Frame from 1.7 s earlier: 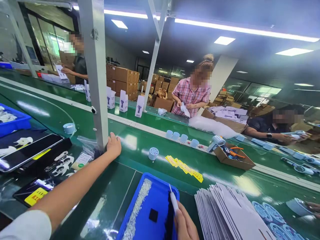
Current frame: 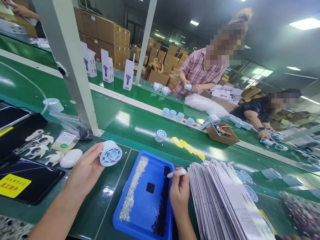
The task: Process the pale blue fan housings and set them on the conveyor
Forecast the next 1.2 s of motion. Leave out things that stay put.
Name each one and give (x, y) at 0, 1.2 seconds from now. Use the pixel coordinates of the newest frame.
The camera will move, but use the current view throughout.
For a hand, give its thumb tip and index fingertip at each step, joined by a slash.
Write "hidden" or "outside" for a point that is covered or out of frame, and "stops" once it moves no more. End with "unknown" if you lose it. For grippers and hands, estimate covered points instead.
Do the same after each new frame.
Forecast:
white pen-shaped tool: (177, 173) (159, 183)
pale blue fan housing: (110, 154) (119, 157)
left hand: (105, 144)/(108, 142) (116, 148)/(117, 149)
right hand: (176, 172)/(174, 171) (160, 182)/(157, 181)

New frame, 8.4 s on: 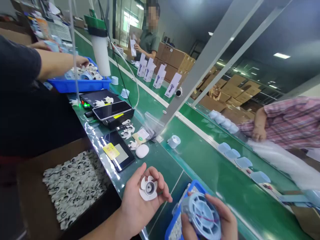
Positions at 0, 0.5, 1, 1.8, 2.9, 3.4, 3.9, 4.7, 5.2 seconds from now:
white pen-shaped tool: hidden hidden hidden hidden hidden hidden outside (232, 218) (222, 216)
pale blue fan housing: hidden (165, 167) (164, 154) (180, 189) hidden (202, 236) (181, 177) (184, 179) (184, 179)
white fan blade: (149, 188) (130, 186) (129, 180) (144, 181) hidden hidden hidden hidden hidden
pale blue fan housing: (174, 141) (174, 141) (174, 141) (174, 141) (174, 141) (174, 141) (174, 141) (205, 157) (152, 155)
left hand: (147, 164)/(155, 177) (134, 163)/(130, 180) (135, 157)/(131, 170) (148, 163)/(150, 171) unknown

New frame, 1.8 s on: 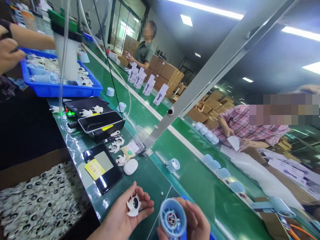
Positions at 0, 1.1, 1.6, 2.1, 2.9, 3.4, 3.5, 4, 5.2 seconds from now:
white pen-shaped tool: hidden hidden hidden outside (219, 239) (210, 238) outside outside hidden
pale blue fan housing: (173, 218) hidden outside (172, 199) (175, 203) stops
pale blue fan housing: (173, 165) (173, 165) (173, 165) (173, 165) (197, 174) (147, 172) (149, 172) (157, 175) (195, 213)

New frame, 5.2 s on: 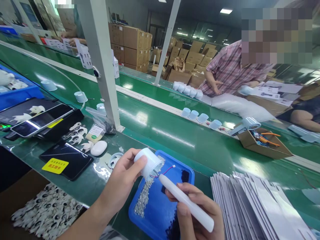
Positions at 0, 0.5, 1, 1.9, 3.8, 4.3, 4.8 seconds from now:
white pen-shaped tool: hidden hidden (161, 200) (174, 173) (198, 197) (193, 194) (195, 196)
pale blue fan housing: (116, 161) (116, 161) (116, 161) (116, 161) (110, 152) (120, 156) (125, 161)
pale blue fan housing: (149, 164) (143, 163) (151, 172) (208, 149) stops
left hand: (147, 155)/(146, 160) (148, 149)/(146, 161) (168, 179)/(164, 166) (168, 136)/(174, 122) (106, 145)/(107, 141) (118, 150)/(115, 146) (124, 154)/(122, 150)

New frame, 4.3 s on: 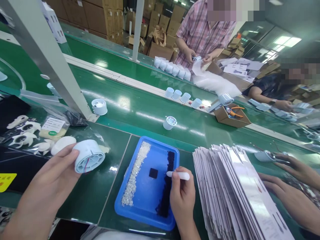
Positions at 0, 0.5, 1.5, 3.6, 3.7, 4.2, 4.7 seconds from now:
white pen-shaped tool: (178, 175) (180, 176) (174, 170) (155, 186) (159, 172) (166, 158) (158, 160)
pale blue fan housing: (89, 156) (97, 161) (104, 166) (198, 192) (177, 164) (160, 122) (172, 130)
pale blue fan housing: (99, 106) (99, 106) (99, 106) (99, 106) (99, 106) (99, 106) (137, 119)
left hand: (85, 149)/(81, 145) (94, 154)/(93, 147) (101, 157)/(103, 151) (162, 168)/(153, 154) (159, 156)/(150, 145) (151, 130)/(159, 115) (142, 125)/(144, 114)
right hand: (175, 173)/(175, 171) (178, 175)/(177, 173) (170, 170)/(170, 170) (163, 185)/(143, 195) (168, 178)/(152, 184) (165, 155)/(161, 157) (158, 158)/(155, 161)

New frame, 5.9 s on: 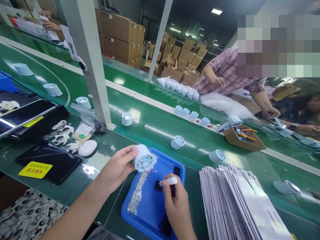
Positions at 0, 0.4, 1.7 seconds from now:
white pen-shaped tool: (169, 181) (186, 198) (174, 180)
pale blue fan housing: (143, 159) (150, 160) (157, 154)
left hand: (140, 147)/(145, 148) (144, 149)/(146, 156) (162, 163)/(154, 158)
right hand: (168, 182)/(166, 181) (184, 198)/(191, 196) (178, 183)/(162, 188)

